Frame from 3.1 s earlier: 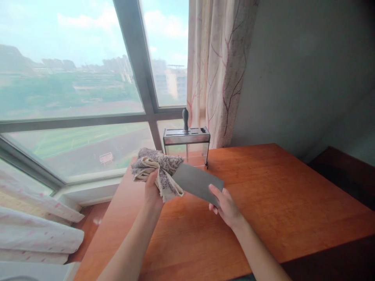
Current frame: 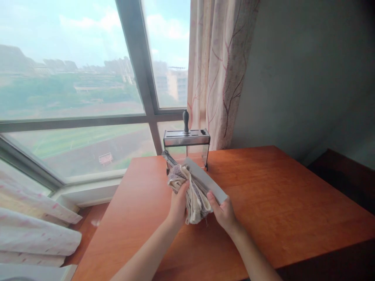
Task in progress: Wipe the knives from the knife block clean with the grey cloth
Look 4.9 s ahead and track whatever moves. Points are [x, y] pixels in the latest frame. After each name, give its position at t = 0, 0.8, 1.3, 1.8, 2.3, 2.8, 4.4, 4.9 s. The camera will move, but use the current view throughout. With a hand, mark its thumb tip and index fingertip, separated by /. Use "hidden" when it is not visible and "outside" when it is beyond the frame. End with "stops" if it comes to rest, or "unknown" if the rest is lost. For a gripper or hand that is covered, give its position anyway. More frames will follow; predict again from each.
grey cloth: hidden [171, 179] [177, 185] [174, 185] [175, 184] [175, 182] hidden hidden
cleaver with dark handle: [197, 173] [191, 181] [191, 178] [187, 180] [189, 180] [192, 177] [190, 183] [189, 187]
right hand: [208, 196]/[207, 205] [207, 197]/[205, 205] [205, 199]/[203, 210] [206, 199]/[204, 207] [206, 198]/[203, 207] [211, 193]/[208, 203] [217, 186]/[220, 195] [214, 187]/[221, 199]

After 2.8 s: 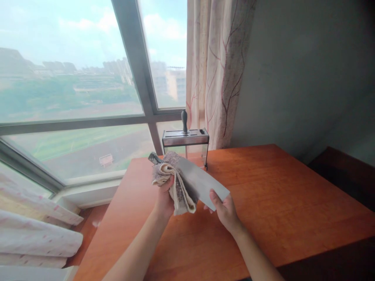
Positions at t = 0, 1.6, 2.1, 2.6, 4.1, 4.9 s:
grey cloth: [174, 183] hidden hidden [151, 171] [152, 174] [155, 174]
cleaver with dark handle: [191, 176] [189, 183] [188, 187] [190, 179] [179, 189] [186, 181]
right hand: [211, 193]/[207, 203] [217, 186]/[219, 194] [214, 187]/[221, 199] [216, 187]/[216, 194] [199, 208]/[201, 216] [209, 190]/[208, 206]

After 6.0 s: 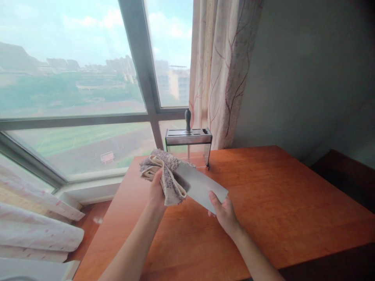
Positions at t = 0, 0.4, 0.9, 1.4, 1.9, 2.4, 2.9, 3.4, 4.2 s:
grey cloth: [166, 176] [177, 181] [192, 190] [174, 182] [186, 190] [172, 181] [192, 191] [188, 190] [196, 197]
cleaver with dark handle: [190, 180] [191, 181] [194, 170] [184, 174] [188, 169] [181, 173] [185, 162] [183, 158] [195, 167]
left hand: [165, 170]/[167, 169] [173, 171]/[177, 169] [192, 182]/[191, 175] [170, 171]/[173, 168] [184, 177]/[188, 176] [168, 171]/[171, 167] [192, 183]/[194, 181] [191, 182]/[187, 176] [201, 196]/[199, 187]
right hand: [210, 194]/[210, 207] [206, 201]/[206, 212] [211, 192]/[205, 190] [202, 201]/[202, 218] [203, 201]/[205, 221] [202, 201]/[200, 214] [205, 197]/[208, 211] [233, 180]/[224, 180] [182, 142]/[187, 121]

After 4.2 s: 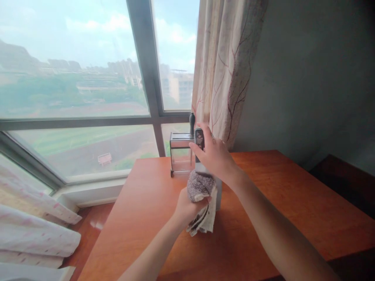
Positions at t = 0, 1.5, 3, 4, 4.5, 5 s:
grey cloth: [203, 199] [188, 195] [186, 195] [186, 194] [182, 185] [170, 178]
cleaver with dark handle: [202, 169] [178, 110] [179, 149] stops
honing steel with black handle: [192, 137] [192, 137] [189, 136] [199, 90] [209, 148] [189, 187]
left hand: [208, 199]/[206, 190] [191, 186]/[190, 182] [187, 185]/[188, 182] [184, 182]/[187, 181] [171, 176]/[180, 174] unknown
right hand: [192, 144]/[197, 125] [155, 76]/[161, 52] [182, 124]/[187, 114] [194, 48]/[202, 31] [229, 136]/[239, 131] [209, 188]/[208, 197]

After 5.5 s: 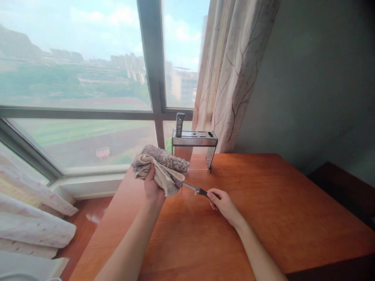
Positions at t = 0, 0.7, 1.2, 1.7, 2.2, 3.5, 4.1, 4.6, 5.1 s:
grey cloth: [162, 168] [166, 170] [160, 170] [162, 171] [163, 172] [161, 176] [157, 185] [164, 174] [163, 173]
honing steel with black handle: [190, 187] [190, 187] [189, 187] [190, 188] [191, 187] [195, 187] [195, 191] [200, 186] [196, 186]
right hand: [208, 193]/[207, 199] [209, 192]/[207, 201] [208, 195]/[206, 192] [213, 191]/[208, 196] [215, 189]/[210, 196] [218, 189]/[214, 192] [218, 188]/[214, 195] [221, 186]/[219, 190] [218, 186]/[214, 191]

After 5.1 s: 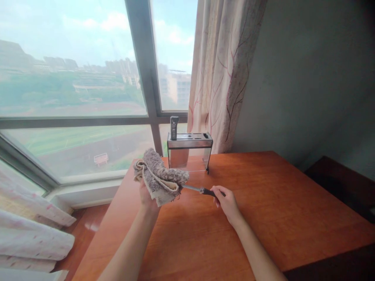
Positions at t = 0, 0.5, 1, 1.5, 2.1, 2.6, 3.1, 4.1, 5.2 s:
grey cloth: [159, 177] [178, 178] [170, 176] [169, 176] [172, 176] [160, 174] [180, 180] [178, 177] [185, 178]
honing steel with black handle: [193, 188] [190, 189] [188, 190] [188, 188] [187, 185] [191, 185] [187, 188] [191, 182] [190, 181]
left hand: [150, 171]/[156, 162] [169, 173]/[174, 171] [161, 172]/[165, 169] [162, 173]/[164, 169] [165, 173]/[167, 169] [152, 172]/[156, 165] [174, 176]/[180, 173] [166, 174]/[177, 167] [166, 176]/[179, 170]
right hand: [214, 187]/[211, 193] [205, 198]/[204, 195] [206, 197]/[201, 200] [212, 192]/[206, 202] [207, 197]/[205, 190] [217, 187]/[211, 193] [202, 205]/[199, 194] [218, 191]/[210, 190] [216, 191]/[209, 188]

